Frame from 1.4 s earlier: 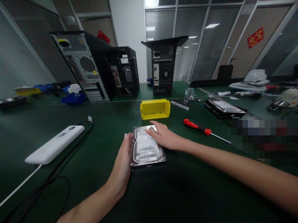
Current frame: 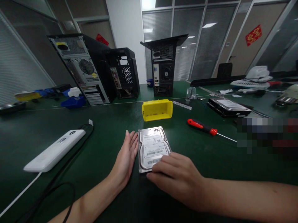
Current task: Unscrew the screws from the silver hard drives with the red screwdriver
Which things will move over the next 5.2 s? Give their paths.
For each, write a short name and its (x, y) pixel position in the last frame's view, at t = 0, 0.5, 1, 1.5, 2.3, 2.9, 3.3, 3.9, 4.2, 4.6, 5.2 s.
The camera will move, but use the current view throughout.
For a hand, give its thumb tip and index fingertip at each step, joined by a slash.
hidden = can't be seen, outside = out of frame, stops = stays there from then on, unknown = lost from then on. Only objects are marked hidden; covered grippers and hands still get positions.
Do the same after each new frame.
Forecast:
silver hard drive: (154, 149) (154, 149) (154, 149) (159, 150) (160, 144) stops
small metal screw: hidden (174, 155) (174, 157) hidden hidden hidden hidden hidden hidden (182, 148) (187, 150)
left hand: (128, 132)/(134, 131) (132, 133)/(136, 130) (141, 137)/(139, 130) (166, 167)/(161, 142) (163, 160)/(158, 131) (163, 160)/(164, 147) (164, 160)/(165, 151) (163, 160)/(165, 153) stops
right hand: (156, 180)/(155, 182) (178, 156)/(173, 155) (182, 162)/(172, 158) (183, 164)/(172, 155) (178, 156)/(171, 155) (176, 157)/(168, 151) (176, 156)/(167, 154) (178, 154)/(172, 155) (183, 152)/(177, 152) (185, 149)/(179, 145) (192, 151)/(184, 148)

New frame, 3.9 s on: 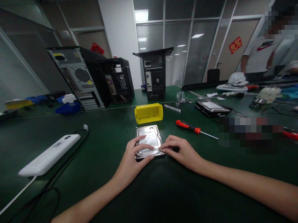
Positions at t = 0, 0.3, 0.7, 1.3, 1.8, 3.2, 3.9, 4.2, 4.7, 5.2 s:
small metal screw: hidden hidden (168, 144) (173, 146) (173, 147) hidden (173, 152) (174, 153) hidden hidden
left hand: (150, 155)/(153, 149) (150, 156)/(152, 149) (150, 156)/(152, 149) (149, 157)/(152, 150) (149, 157)/(152, 150) (150, 155)/(153, 142) stops
right hand: (163, 149)/(159, 150) (167, 147)/(163, 148) (170, 146)/(166, 143) (176, 146)/(170, 145) (175, 148)/(174, 146) (171, 149)/(168, 149) (175, 152)/(168, 151) (177, 157)/(174, 153) (175, 154)/(173, 154) (169, 155)/(165, 154)

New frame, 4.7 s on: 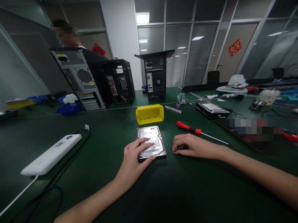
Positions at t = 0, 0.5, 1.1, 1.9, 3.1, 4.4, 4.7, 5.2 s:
red and black screwdriver: (197, 131) (197, 131) (197, 131) (197, 131) (194, 125) (178, 117) (176, 117) (169, 120)
right hand: (177, 154)/(174, 154) (171, 155)/(166, 154) (168, 155)/(164, 155) (169, 156)/(162, 156) (188, 132)/(188, 123) (177, 122)/(172, 112) (175, 123)/(171, 113) (167, 127)/(163, 116)

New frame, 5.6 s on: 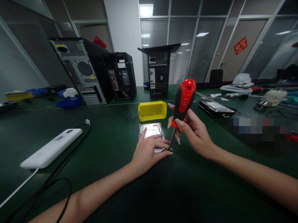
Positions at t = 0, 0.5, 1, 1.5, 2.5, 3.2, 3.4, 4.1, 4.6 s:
red and black screwdriver: (179, 115) (183, 117) (179, 116) (177, 115) (176, 114) (177, 115) (177, 115) (177, 115) (171, 116)
right hand: (177, 122)/(172, 111) (170, 124)/(176, 113) (177, 114)/(171, 115) (167, 119)/(170, 109) (174, 108)/(167, 103) (174, 110)/(168, 104) (174, 110)/(168, 104) (174, 110)/(168, 104) (167, 115)/(166, 111)

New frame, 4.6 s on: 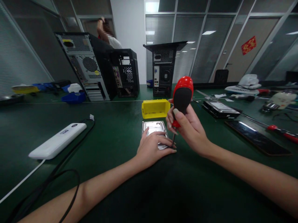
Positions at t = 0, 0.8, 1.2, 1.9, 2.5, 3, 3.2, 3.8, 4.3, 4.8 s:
red and black screwdriver: (179, 113) (187, 112) (187, 113) (186, 113) (185, 114) (184, 113) (184, 113) (185, 113) stops
right hand: (175, 112)/(173, 109) (186, 103)/(178, 100) (183, 112)/(179, 101) (179, 113)/(177, 106) (177, 114)/(175, 106) (177, 113)/(175, 106) (175, 113)/(175, 107) (175, 114)/(176, 105) (179, 113)/(178, 103) (177, 115)/(178, 105)

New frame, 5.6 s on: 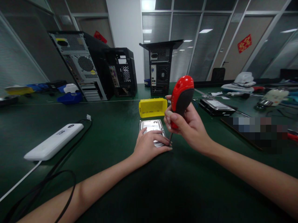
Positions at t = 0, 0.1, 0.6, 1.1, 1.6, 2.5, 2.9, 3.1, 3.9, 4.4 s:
red and black screwdriver: (178, 111) (178, 111) (175, 111) (175, 111) (176, 110) (171, 110) (174, 110) (175, 109) (173, 109) (206, 114)
right hand: (169, 114)/(171, 106) (168, 114)/(170, 105) (173, 108)/(169, 107) (169, 111)/(167, 106) (172, 109)/(166, 100) (171, 98)/(162, 102) (164, 108)/(168, 100) (166, 106)/(169, 93) (166, 105)/(175, 79) (194, 111)/(194, 106)

